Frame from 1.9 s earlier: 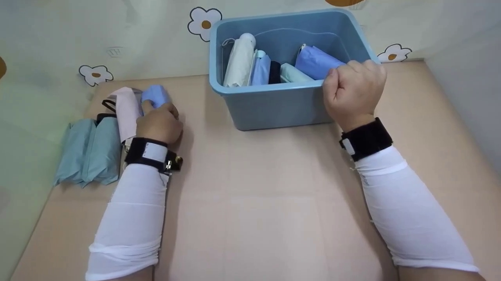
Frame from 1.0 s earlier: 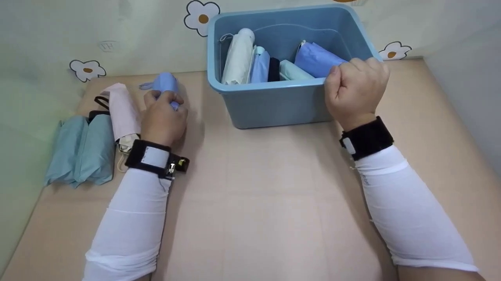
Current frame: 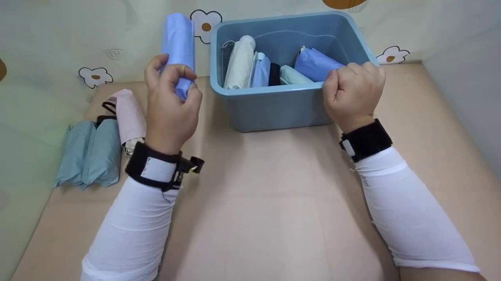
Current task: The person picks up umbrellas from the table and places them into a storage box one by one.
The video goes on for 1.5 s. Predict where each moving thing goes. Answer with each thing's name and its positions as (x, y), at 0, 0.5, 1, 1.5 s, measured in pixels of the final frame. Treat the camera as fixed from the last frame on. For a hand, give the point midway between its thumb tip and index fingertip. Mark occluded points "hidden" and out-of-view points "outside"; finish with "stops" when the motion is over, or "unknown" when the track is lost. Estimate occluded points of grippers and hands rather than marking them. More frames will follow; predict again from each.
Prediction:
periwinkle blue folded umbrella: (179, 56) (246, 41) (256, 56) (274, 64)
left hand: (192, 86) (251, 69) (264, 71) (269, 75)

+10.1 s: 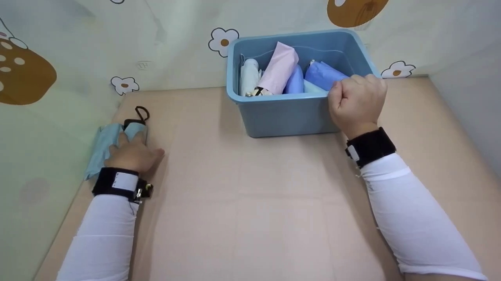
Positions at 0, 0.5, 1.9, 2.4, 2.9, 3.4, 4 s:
teal folded umbrella with black handle: (131, 148) (130, 149) (138, 147) (139, 146) (141, 141) (153, 125) (192, 98)
left hand: (150, 142) (148, 145) (146, 147) (147, 146) (149, 142) (161, 129) (196, 111)

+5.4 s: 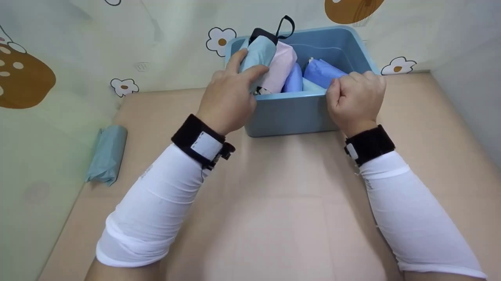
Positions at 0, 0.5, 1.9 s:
left hand: (254, 81) (260, 78) (267, 67)

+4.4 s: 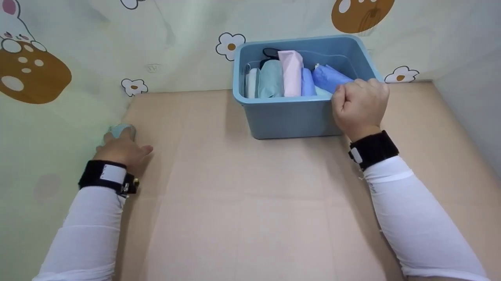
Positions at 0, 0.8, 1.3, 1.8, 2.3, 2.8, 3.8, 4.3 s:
teal folded umbrella: (117, 150) (120, 149) (134, 126) (193, 78) (264, 59) (295, 64) (321, 77) (322, 78)
left hand: (137, 141) (121, 149) (135, 122) (192, 80) (261, 65) (292, 70) (315, 79) (314, 82)

